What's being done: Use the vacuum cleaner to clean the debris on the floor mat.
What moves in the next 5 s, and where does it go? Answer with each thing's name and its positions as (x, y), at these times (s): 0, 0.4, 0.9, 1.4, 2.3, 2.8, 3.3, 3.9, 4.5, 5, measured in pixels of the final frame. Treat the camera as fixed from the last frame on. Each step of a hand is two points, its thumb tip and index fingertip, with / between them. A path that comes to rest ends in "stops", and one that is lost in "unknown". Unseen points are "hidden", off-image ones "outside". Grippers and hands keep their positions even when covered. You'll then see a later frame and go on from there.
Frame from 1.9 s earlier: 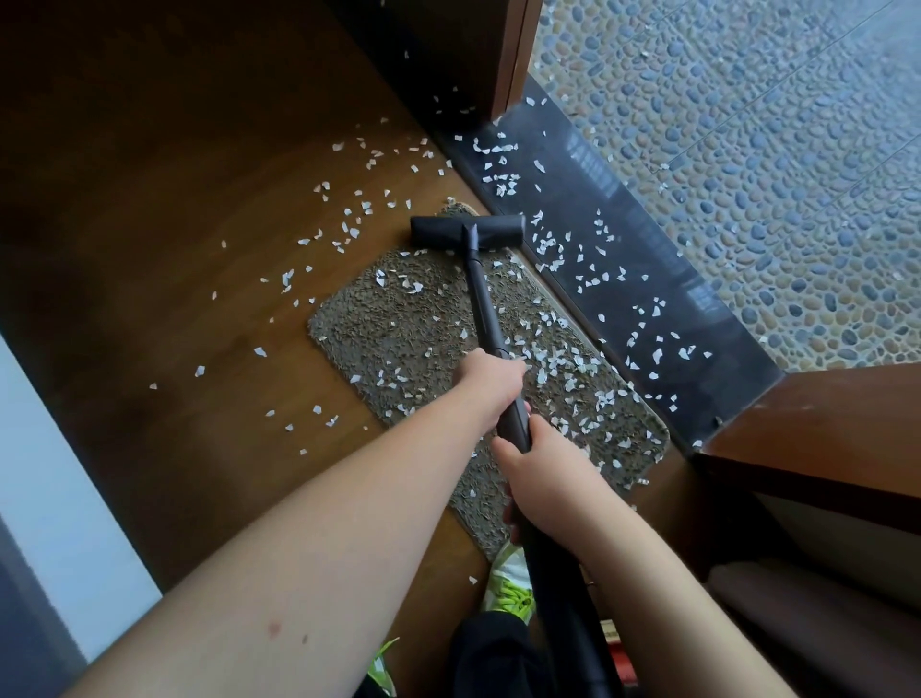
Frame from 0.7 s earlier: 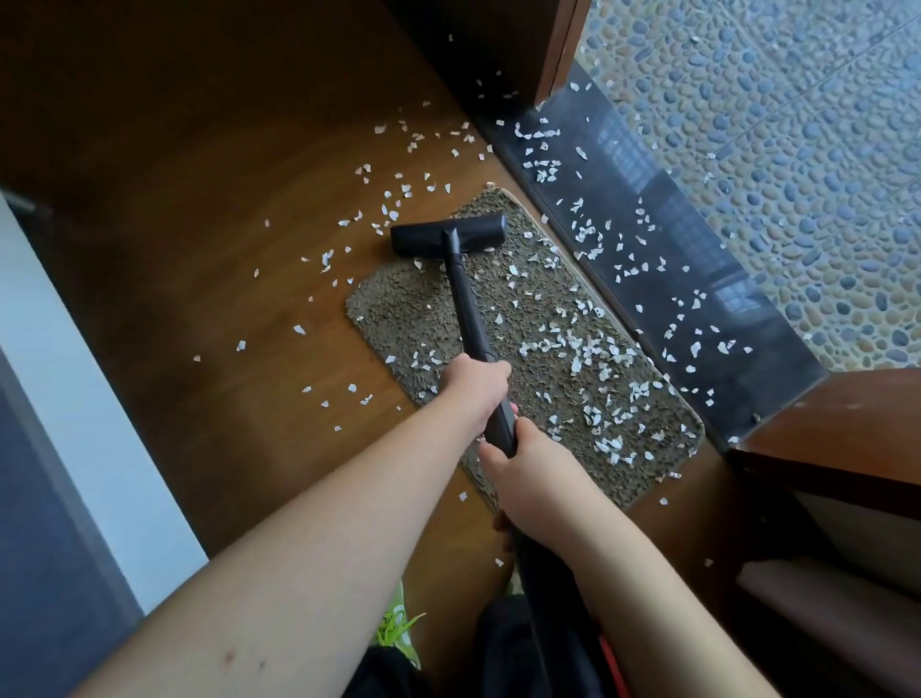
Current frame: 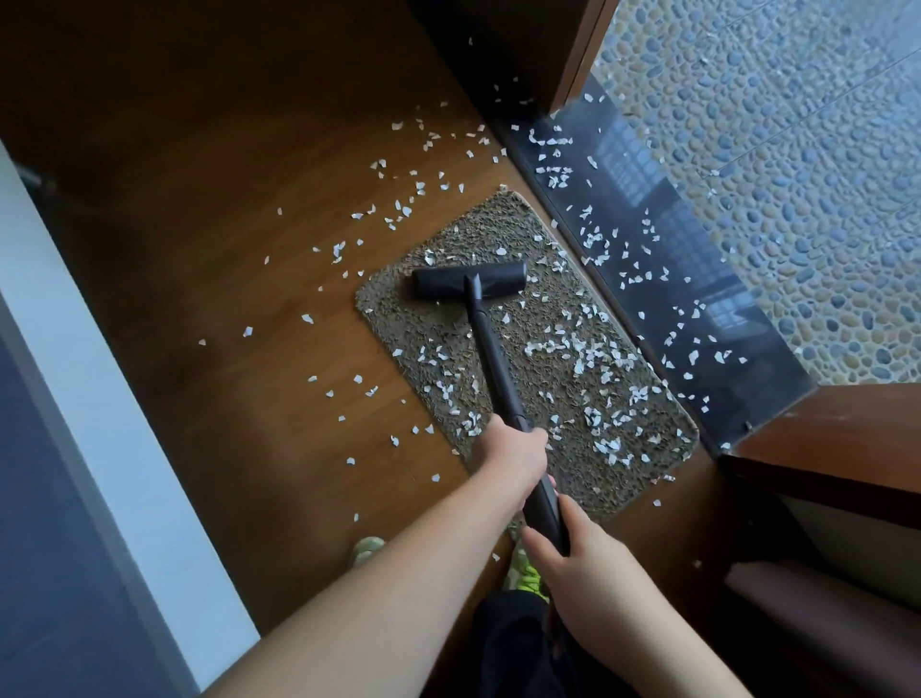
black vacuum wand with floor nozzle: (507, 403) (484, 396) (475, 373) (492, 410) (493, 325) (500, 374) (512, 425) (536, 387) (554, 366) (564, 432)
left hand: (540, 427)/(524, 430) (518, 416)/(503, 417) (499, 393)/(488, 396) (529, 430)/(513, 434) (517, 349)/(501, 349) (525, 398)/(512, 399) (548, 443)/(529, 446) (562, 411)/(545, 411) (572, 390)/(554, 390) (583, 457)/(566, 454)
right hand: (520, 522)/(534, 482) (496, 508)/(509, 472) (479, 473)/(495, 447) (501, 532)/(518, 479) (501, 413)/(511, 407) (512, 476)/(521, 458) (531, 546)/(537, 505) (555, 495)/(558, 479) (570, 457)/(577, 441) (577, 553)/(582, 521)

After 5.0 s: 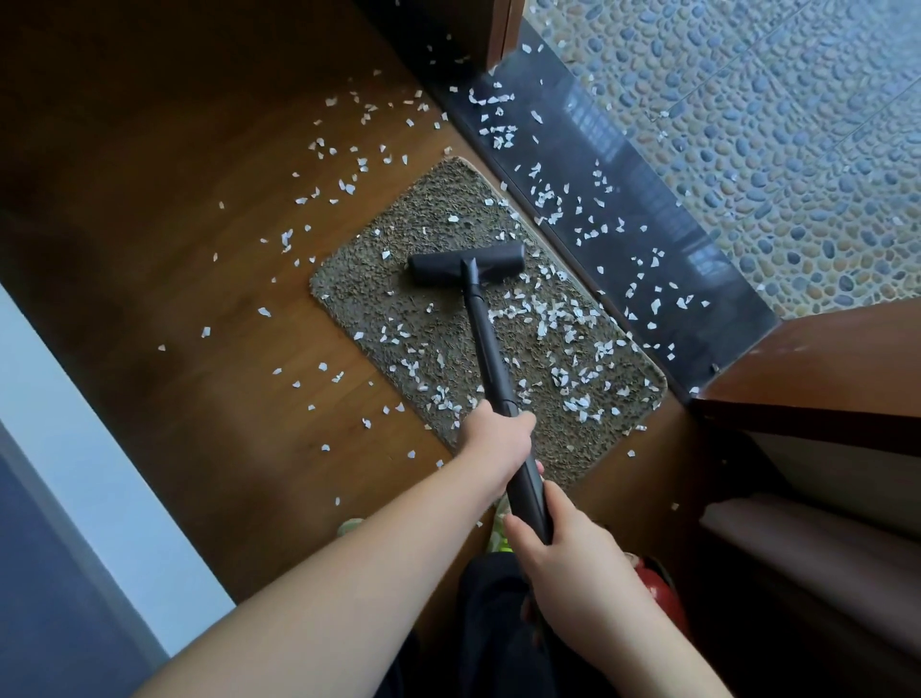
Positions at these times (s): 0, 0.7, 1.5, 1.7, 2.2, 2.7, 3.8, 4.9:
black vacuum wand with floor nozzle: (499, 391) (510, 287) (518, 361) (518, 383) (550, 329) (566, 284) (545, 383) (548, 368)
left hand: (526, 414)/(512, 414) (536, 318)/(519, 321) (541, 389)/(524, 385) (542, 408)/(526, 409) (572, 360)/(554, 359) (588, 316)/(566, 320) (565, 408)/(551, 407) (571, 396)/(552, 396)
right hand: (505, 506)/(516, 476) (502, 369)/(524, 365) (517, 462)/(534, 442) (524, 490)/(535, 464) (553, 425)/(561, 423) (571, 364)/(577, 361) (543, 486)/(564, 455) (557, 469)/(566, 460)

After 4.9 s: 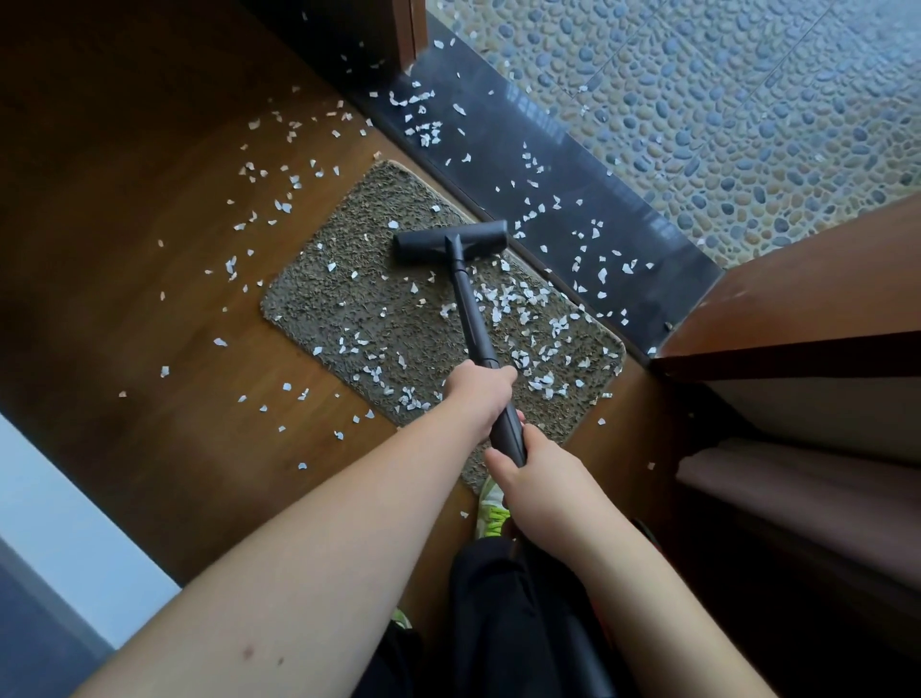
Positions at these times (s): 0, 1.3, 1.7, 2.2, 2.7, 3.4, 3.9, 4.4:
black vacuum wand with floor nozzle: (479, 348) (498, 356) (505, 332) (504, 372) (493, 434) (492, 370) (502, 362) (501, 436)
left hand: (510, 373)/(495, 375) (522, 386)/(505, 385) (525, 360)/(508, 360) (525, 396)/(510, 397) (519, 457)/(505, 455) (518, 395)/(503, 395) (532, 385)/(515, 389) (526, 464)/(511, 459)
right hand: (488, 442)/(503, 434) (483, 447)/(496, 443) (493, 417)/(503, 411) (494, 467)/(509, 454) (485, 554)/(506, 516) (481, 468)/(498, 459) (499, 456)/(511, 453) (495, 562)/(520, 519)

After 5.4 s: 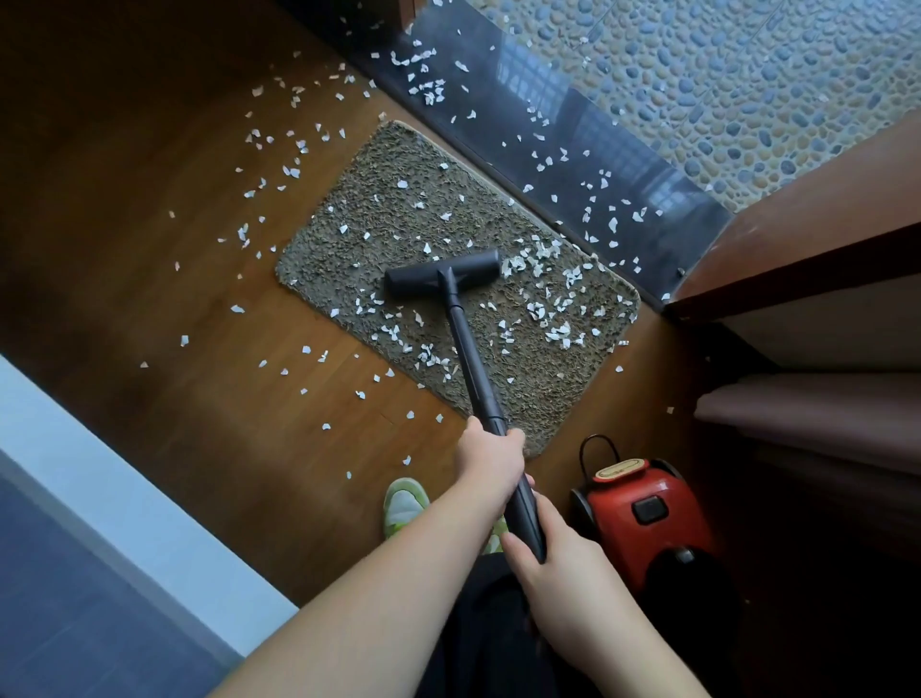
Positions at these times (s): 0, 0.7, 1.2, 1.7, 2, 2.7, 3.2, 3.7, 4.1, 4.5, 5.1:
black vacuum wand with floor nozzle: (486, 404) (414, 321) (459, 381) (433, 324) (416, 263) (444, 318) (444, 247) (448, 233) (470, 287) (477, 320) (475, 282)
left hand: (512, 429)/(499, 427) (444, 340)/(433, 344) (492, 404)/(475, 401) (470, 345)/(457, 348) (452, 287)/(437, 294) (478, 340)/(465, 344) (476, 277)/(461, 279) (479, 263)/(463, 268) (497, 314)/(482, 315) (505, 350)/(492, 349) (504, 311)/(490, 315)
right hand: (502, 524)/(520, 464) (424, 406)/(445, 388) (481, 512)/(492, 451) (445, 430)/(462, 393) (413, 339)/(443, 329) (460, 416)/(474, 391) (443, 328)/(468, 322) (446, 306)/(471, 305) (475, 379)/(493, 354) (490, 418)/(505, 382) (477, 370)/(497, 354)

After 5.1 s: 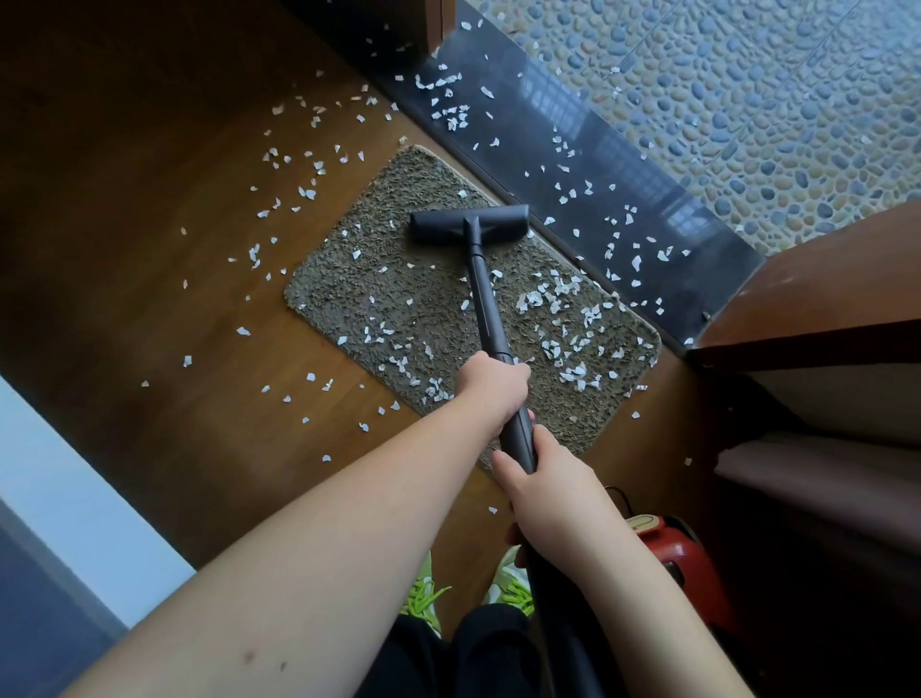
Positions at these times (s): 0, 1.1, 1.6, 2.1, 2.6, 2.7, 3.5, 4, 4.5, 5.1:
black vacuum wand with floor nozzle: (494, 340) (478, 293) (501, 385) (503, 427) (544, 440) (549, 430) (565, 413) (672, 505) (640, 496) (541, 383)
left hand: (523, 369)/(507, 370) (512, 324)/(494, 327) (528, 411)/(511, 411) (517, 446)/(503, 441) (540, 454)/(527, 451) (548, 451)/(534, 450) (561, 439)/(546, 438) (653, 530)/(628, 519) (630, 517)/(604, 509) (541, 410)/(523, 407)
right hand: (492, 449)/(513, 423) (474, 387)/(499, 374) (507, 501)/(525, 475) (505, 632)/(513, 626) (584, 628)/(593, 665) (594, 623)/(598, 654) (631, 600)/(620, 629) outside outside (616, 544)/(609, 568)

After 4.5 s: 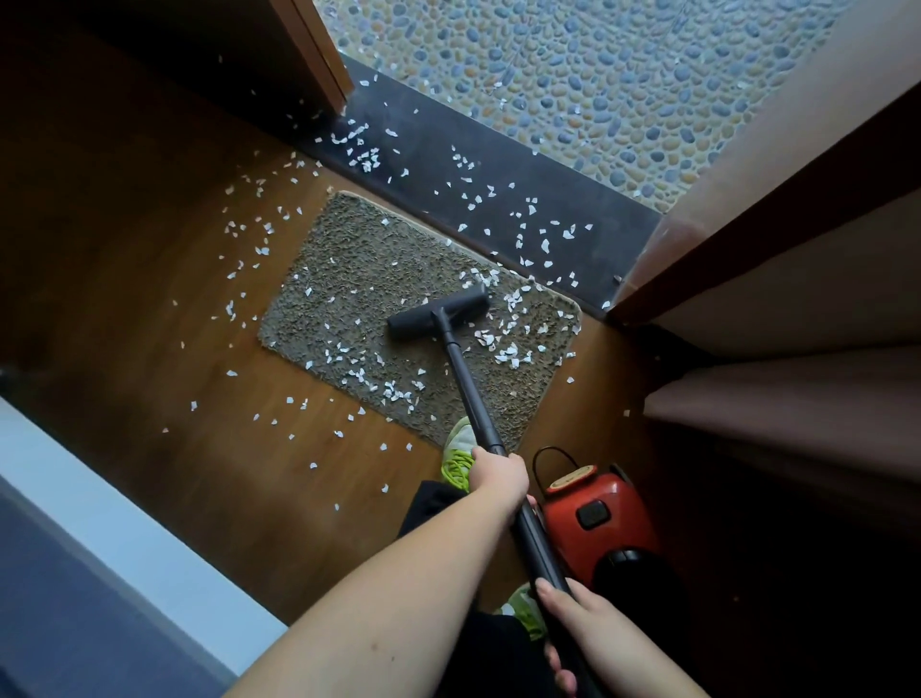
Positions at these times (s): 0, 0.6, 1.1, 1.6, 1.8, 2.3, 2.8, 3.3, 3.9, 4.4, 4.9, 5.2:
black vacuum wand with floor nozzle: (486, 435) (399, 362) (417, 371) (487, 447) (498, 465) (484, 396) (483, 404) (518, 505) (527, 513) (493, 440) (532, 524) (553, 552)
left hand: (507, 457)/(492, 456) (429, 386)/(419, 387) (449, 399)/(439, 396) (513, 477)/(494, 468) (519, 493)/(497, 478) (505, 428)/(492, 420) (502, 426)/(487, 419) (531, 513)/(520, 516) (543, 539)/(512, 516) (513, 463)/(498, 462) (548, 549)/(514, 524) (569, 578)/(551, 566)
right hand: (529, 581)/(522, 595) (421, 463)/(426, 483) (437, 486)/(444, 508) (520, 621)/(508, 617) (520, 689)/(568, 673) (504, 530)/(506, 557) (479, 556)/(488, 557) outside outside (504, 615)/(512, 603) outside outside

